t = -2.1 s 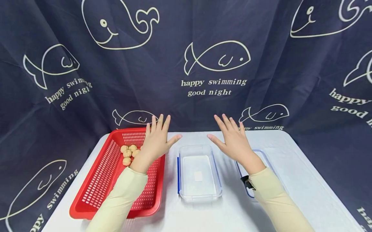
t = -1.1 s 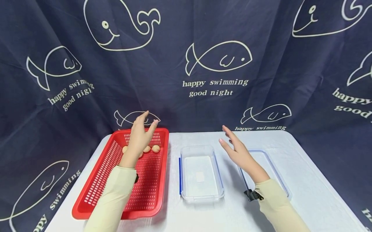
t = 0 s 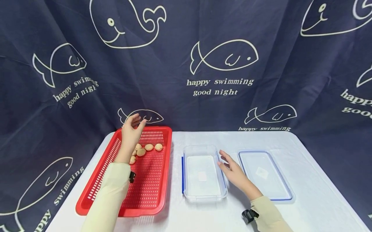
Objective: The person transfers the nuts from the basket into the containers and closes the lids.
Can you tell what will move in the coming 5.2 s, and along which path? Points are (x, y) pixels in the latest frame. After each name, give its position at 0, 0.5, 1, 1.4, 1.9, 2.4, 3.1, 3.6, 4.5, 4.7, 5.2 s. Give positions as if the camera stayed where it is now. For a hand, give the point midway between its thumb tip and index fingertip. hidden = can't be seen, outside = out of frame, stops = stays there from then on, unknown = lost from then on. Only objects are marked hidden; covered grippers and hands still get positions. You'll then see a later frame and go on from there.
walnut: (134, 152) (134, 152) (134, 152) (134, 152) (134, 152) (133, 152) (134, 148) (135, 140) (156, 128) (164, 127) (193, 136)
left hand: (144, 117) (137, 122) (132, 134) (132, 140) (133, 148) (138, 153) (137, 150) (137, 140) (158, 128) (166, 128) (195, 136)

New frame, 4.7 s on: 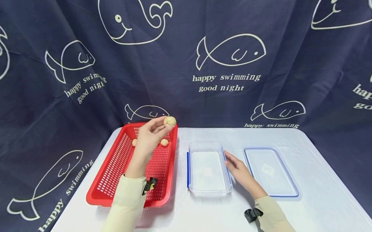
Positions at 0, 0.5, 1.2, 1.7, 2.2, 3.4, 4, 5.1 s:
walnut: (170, 122) (198, 131) (216, 153) (218, 165) (218, 173) (220, 179) stops
left hand: (172, 123) (200, 132) (219, 154) (222, 166) (222, 175) (225, 166) (212, 129) (159, 123)

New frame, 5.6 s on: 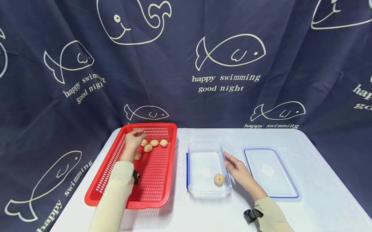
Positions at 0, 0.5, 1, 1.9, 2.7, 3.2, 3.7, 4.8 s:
walnut: (138, 156) (138, 156) (137, 155) (139, 152) (146, 140) (155, 135) (170, 135) (210, 150)
left hand: (147, 133) (142, 144) (139, 153) (142, 152) (150, 139) (160, 134) (175, 134) (215, 150)

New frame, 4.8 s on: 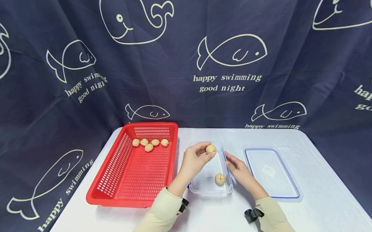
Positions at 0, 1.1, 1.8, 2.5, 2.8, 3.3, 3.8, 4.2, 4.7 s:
walnut: (211, 150) (217, 163) (218, 167) stops
left hand: (216, 150) (222, 163) (222, 167) (220, 162) (225, 152) (216, 125) (184, 119) (162, 122) (145, 128)

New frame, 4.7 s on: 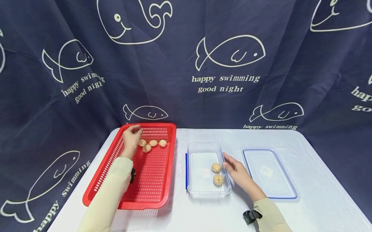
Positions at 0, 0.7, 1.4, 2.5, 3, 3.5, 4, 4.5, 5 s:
walnut: (134, 143) (134, 143) (136, 144) (136, 142) (140, 136) (149, 131) (163, 125) (185, 123) (204, 125)
left hand: (143, 128) (136, 138) (136, 141) (140, 142) (143, 135) (153, 128) (166, 123) (189, 122) (208, 124)

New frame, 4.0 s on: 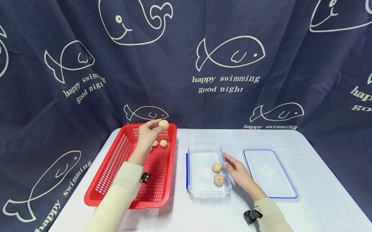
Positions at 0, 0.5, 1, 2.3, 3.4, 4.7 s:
walnut: (164, 125) (185, 123) (204, 124) (214, 143) (215, 155) (216, 160)
left hand: (167, 123) (189, 122) (208, 124) (218, 143) (218, 153) (204, 122)

